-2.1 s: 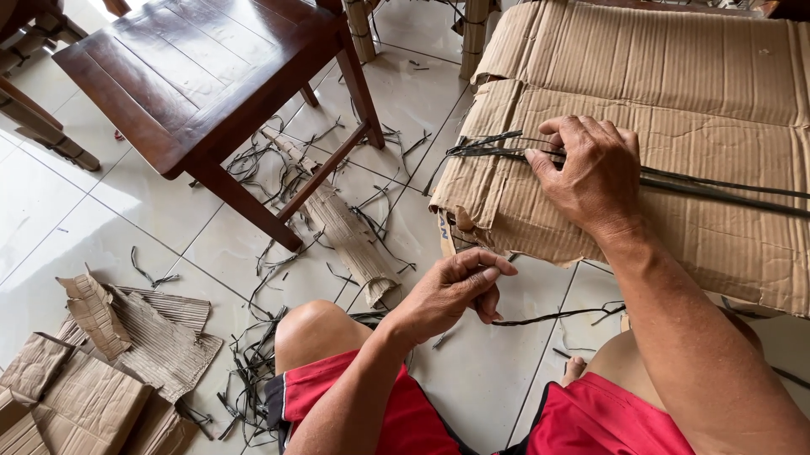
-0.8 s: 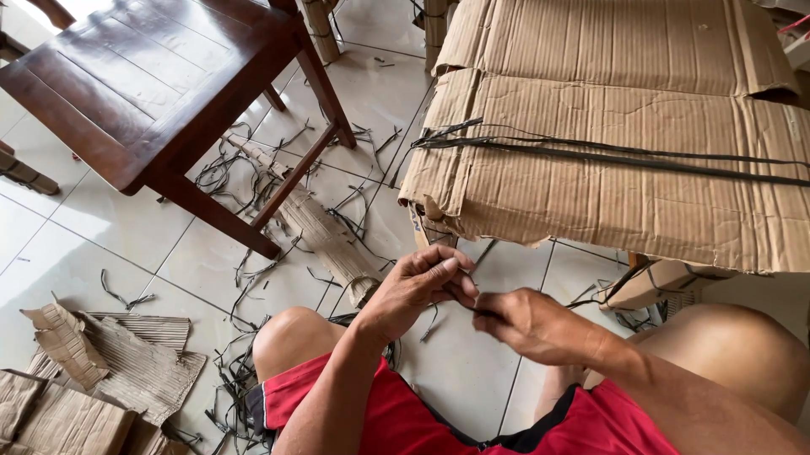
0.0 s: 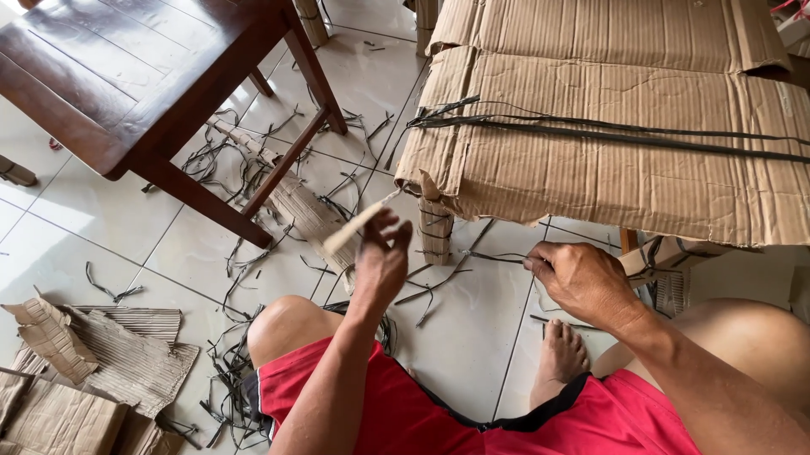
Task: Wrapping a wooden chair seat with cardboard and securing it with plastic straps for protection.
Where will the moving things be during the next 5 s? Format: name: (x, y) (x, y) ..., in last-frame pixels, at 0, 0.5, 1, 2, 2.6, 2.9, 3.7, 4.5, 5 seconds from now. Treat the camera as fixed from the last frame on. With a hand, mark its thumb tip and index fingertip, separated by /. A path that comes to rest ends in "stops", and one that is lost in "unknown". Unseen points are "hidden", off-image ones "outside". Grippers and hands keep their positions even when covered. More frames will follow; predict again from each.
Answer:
black plastic strap: (509, 258) (512, 239) (514, 256) (509, 233) (601, 241) (590, 241) (568, 235) (574, 227) (393, 177)
left hand: (411, 226)/(393, 213) (381, 200)/(380, 196) (496, 237)/(512, 246) (475, 236)/(489, 250) (418, 234)/(416, 241) (409, 226)/(410, 224) (404, 206)/(415, 201) (421, 184)/(423, 193) (399, 176)/(410, 179)
right hand: (535, 264)/(533, 271) (538, 253)/(536, 256) (534, 264)/(525, 266) (534, 240)/(536, 244) (532, 216)/(536, 229) (517, 208)/(519, 227) (500, 216)/(495, 232) (476, 217)/(495, 243) (468, 291)/(471, 278)

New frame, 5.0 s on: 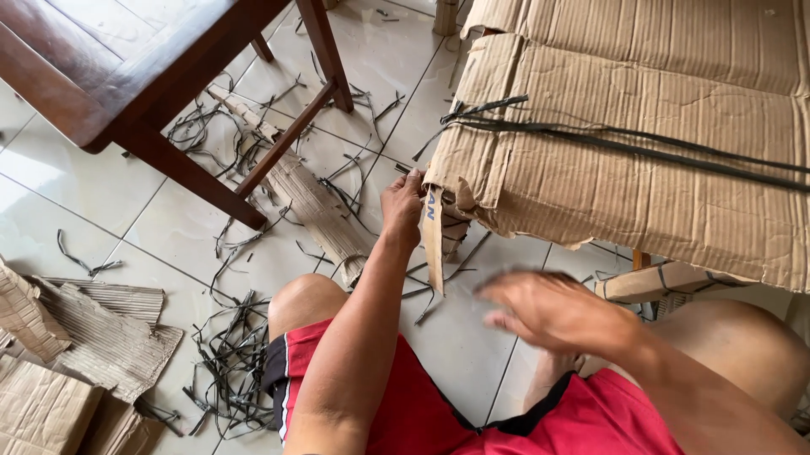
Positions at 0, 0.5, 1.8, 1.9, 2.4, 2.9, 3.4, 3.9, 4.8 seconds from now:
black plastic strap: (408, 171) (404, 163) (424, 43) (424, 46) outside (424, 17) (417, 47) outside outside
left hand: (414, 170)/(425, 174) (406, 162)/(421, 170) (323, 16)/(331, 25) (328, 28)/(340, 33) outside outside (326, 31)/(336, 37) outside outside
right hand: (489, 309)/(490, 293) (594, 123)/(598, 134) outside outside outside outside outside outside outside

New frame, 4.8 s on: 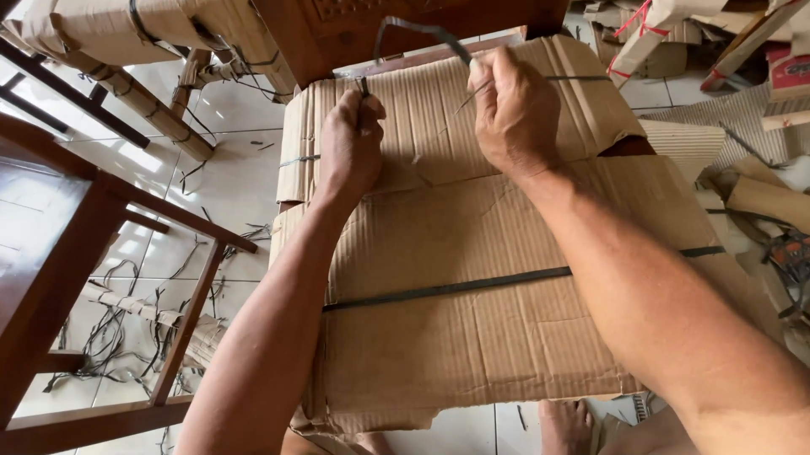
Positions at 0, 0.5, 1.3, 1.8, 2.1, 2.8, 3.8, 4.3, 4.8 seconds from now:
black plastic strap: (475, 70) (438, 97) (413, 119) (403, 113) (402, 115) (405, 116) (398, 116) (443, 115) (452, 112)
left hand: (365, 106)/(381, 116) (393, 99)/(407, 103) (381, 82)/(403, 113) (384, 86)/(409, 127) (390, 86)/(411, 123) (389, 85)/(409, 116) (395, 97)/(405, 139) (390, 103)/(394, 138) (391, 101)/(395, 138)
right hand: (477, 72)/(478, 83) (443, 102)/(456, 110) (421, 130)/(430, 127) (413, 94)/(420, 85) (400, 98)/(396, 101) (408, 80)/(409, 106) (400, 94)/(398, 110) (565, 87)/(602, 79) (584, 74)/(607, 103)

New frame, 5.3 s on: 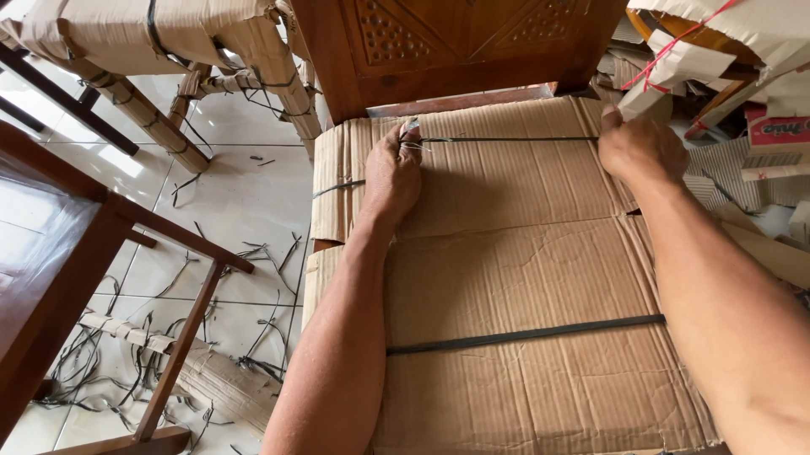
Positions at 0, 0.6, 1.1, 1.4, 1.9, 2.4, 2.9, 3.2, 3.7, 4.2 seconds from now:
black plastic strap: (468, 139) (461, 135) (420, 140) (424, 137) (413, 142) (415, 146) (412, 141) (419, 140) (422, 137) (428, 132)
left hand: (412, 128)/(424, 137) (413, 124)/(426, 135) (402, 106)/(413, 121) (416, 115)/(414, 126) (416, 124)/(397, 122) (341, 178)/(319, 199) (318, 173)/(321, 197) (330, 182)/(324, 212) (328, 178)/(325, 202) (334, 151)/(333, 169)
right hand: (615, 106)/(634, 154) (601, 101)/(602, 96) (418, 147)/(409, 144) (429, 173)/(399, 170) (399, 135)/(400, 167) (398, 118)/(397, 155) (399, 115)/(397, 151) (407, 110)/(410, 144) (411, 110)/(414, 145) (418, 104)/(421, 140)

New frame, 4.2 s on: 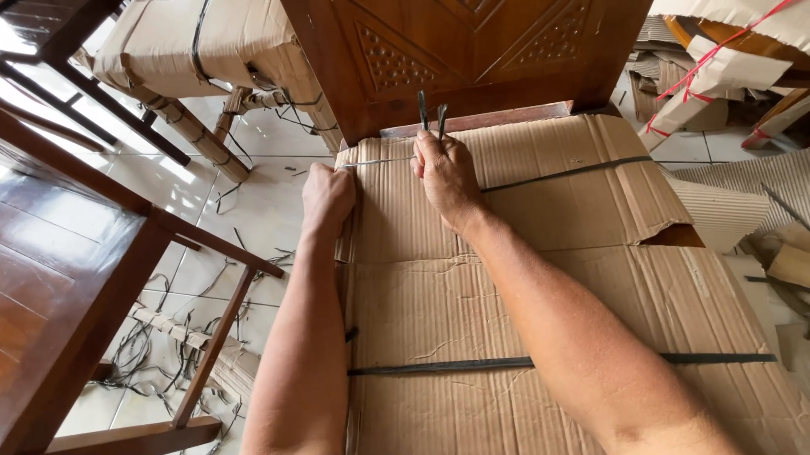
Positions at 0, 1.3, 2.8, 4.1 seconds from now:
black plastic strap: (433, 154) (451, 163) (442, 166) (410, 141)
left hand: (346, 171)/(346, 187) (432, 178)/(428, 184) (428, 151)/(447, 172) (401, 131)/(419, 147)
right hand: (420, 130)/(422, 163) (420, 119)/(403, 105) (462, 194)/(471, 200) (511, 88)/(509, 101)

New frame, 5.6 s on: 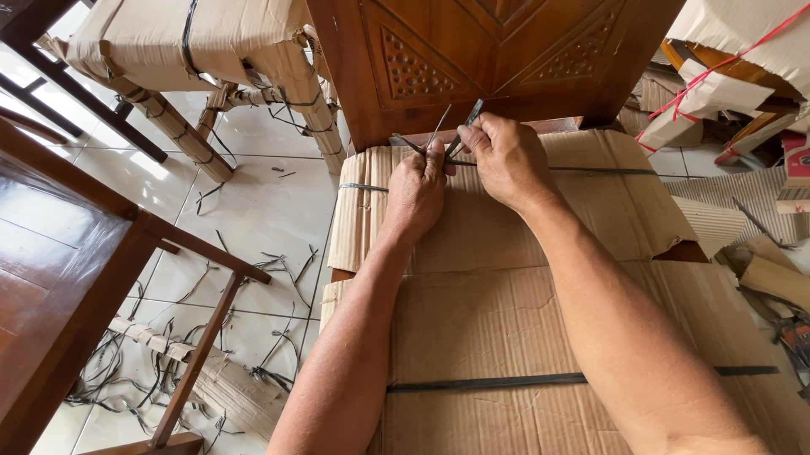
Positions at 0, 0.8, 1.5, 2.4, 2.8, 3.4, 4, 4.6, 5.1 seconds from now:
black plastic strap: (452, 161) (455, 161) (459, 164) (460, 161) (457, 163) (492, 163) (499, 160) (499, 154) (467, 159)
left hand: (436, 141)/(454, 175) (446, 146)/(456, 179) (453, 151)/(463, 176) (457, 160)/(472, 175) (434, 150)/(444, 159) (430, 139)/(439, 163) (425, 136)/(439, 159) (410, 134)/(423, 156) (359, 145)/(370, 151)
right hand: (461, 125)/(465, 147) (451, 138)/(454, 141) (452, 125)/(455, 143) (447, 125)/(459, 152) (473, 118)/(481, 131) (625, 165)/(656, 165) (650, 160)/(651, 162) (644, 143)/(651, 153) (623, 159)/(633, 144)

